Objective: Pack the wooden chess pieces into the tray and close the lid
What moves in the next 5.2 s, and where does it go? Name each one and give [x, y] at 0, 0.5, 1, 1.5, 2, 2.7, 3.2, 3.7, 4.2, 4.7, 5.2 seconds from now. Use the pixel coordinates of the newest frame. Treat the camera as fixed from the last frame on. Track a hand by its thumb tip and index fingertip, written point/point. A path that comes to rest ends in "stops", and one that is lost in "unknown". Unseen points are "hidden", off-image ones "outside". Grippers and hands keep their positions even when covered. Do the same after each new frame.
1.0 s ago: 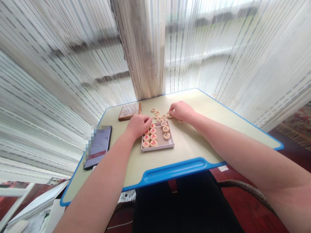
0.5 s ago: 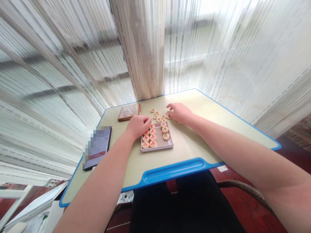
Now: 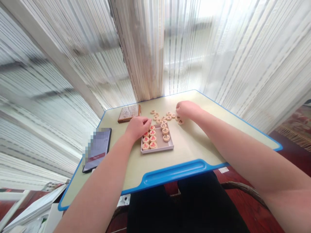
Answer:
right hand: [178, 111]/[177, 110] [172, 117]/[173, 115] [170, 120]/[168, 117] [170, 121]/[170, 118] [159, 118]/[155, 118] [162, 117]/[159, 116] [163, 115]/[163, 117] [167, 108]/[161, 106] [162, 111]/[162, 110] [165, 115]/[163, 113] [166, 118]/[162, 115]

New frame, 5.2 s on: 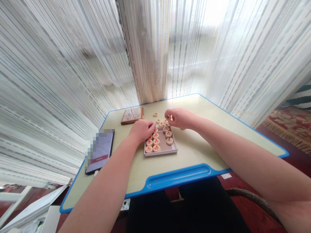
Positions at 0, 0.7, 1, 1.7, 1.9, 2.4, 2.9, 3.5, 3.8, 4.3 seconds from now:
round wooden chess piece: [170, 118] [170, 130] [170, 138] [169, 136] [170, 137] stops
left hand: [156, 123]/[150, 132] [156, 124]/[150, 132] [156, 124]/[150, 132] [156, 124]/[150, 132] [155, 124]/[150, 132] [155, 124]/[150, 132] [154, 122]/[149, 131] [149, 122]/[144, 132] stops
right hand: [169, 121]/[165, 118] [171, 138]/[164, 135] [172, 142]/[166, 138] [173, 143]/[168, 139] [172, 143]/[168, 140] [172, 143]/[168, 141] [172, 124]/[176, 127] [171, 128]/[174, 133] [171, 127]/[174, 133] [177, 117]/[181, 120]

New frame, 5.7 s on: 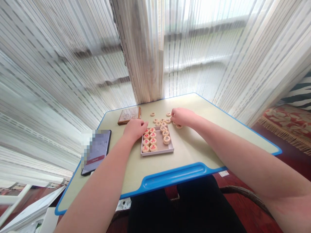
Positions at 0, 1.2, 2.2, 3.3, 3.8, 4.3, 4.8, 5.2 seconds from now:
round wooden chess piece: hidden hidden [171, 127] [170, 132] [170, 124] [167, 133] [164, 132] [164, 132]
right hand: [173, 118]/[173, 116] [166, 120]/[166, 121] [172, 132]/[175, 133] [168, 139]/[162, 135] [168, 133]/[161, 130] [168, 139]/[162, 137] [176, 109]/[172, 104] [175, 111]/[172, 110]

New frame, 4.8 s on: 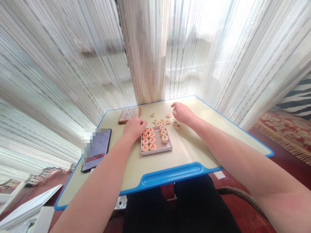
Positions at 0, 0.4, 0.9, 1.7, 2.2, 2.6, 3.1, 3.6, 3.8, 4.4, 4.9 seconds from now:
right hand: [176, 110]/[172, 106] [174, 113]/[171, 112] [175, 117]/[174, 114] [172, 125]/[171, 122] [166, 125]/[160, 122] [166, 122]/[164, 120] [169, 117]/[165, 117] [168, 119]/[163, 118] [168, 118]/[160, 118] [168, 119]/[161, 121] [169, 120]/[165, 120]

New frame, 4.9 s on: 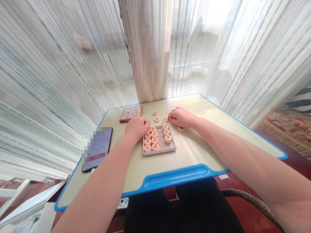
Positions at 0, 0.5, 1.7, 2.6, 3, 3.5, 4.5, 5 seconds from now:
round wooden chess piece: [155, 114] [155, 114] [155, 113] [167, 135] [166, 142] [167, 143] [170, 145] [170, 145]
right hand: [172, 119]/[168, 119] [168, 120]/[164, 119] [162, 114]/[154, 114] [169, 140]/[163, 141] [170, 146]/[162, 143] [166, 143]/[163, 149] [181, 116]/[176, 117] [183, 126]/[185, 125]

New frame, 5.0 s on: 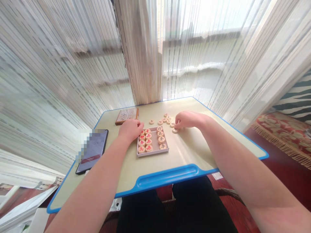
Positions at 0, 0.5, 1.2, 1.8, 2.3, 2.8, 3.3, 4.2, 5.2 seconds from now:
round wooden chess piece: [174, 131] [174, 131] [169, 130] [169, 136] [171, 132] [164, 144] stops
right hand: [176, 128]/[178, 127] [170, 122]/[172, 122] [171, 129]/[168, 128] [176, 135]/[167, 132] [173, 137]/[170, 132] [169, 148]/[164, 141] [169, 149]/[163, 142] [166, 135]/[161, 136] [171, 131]/[174, 125]

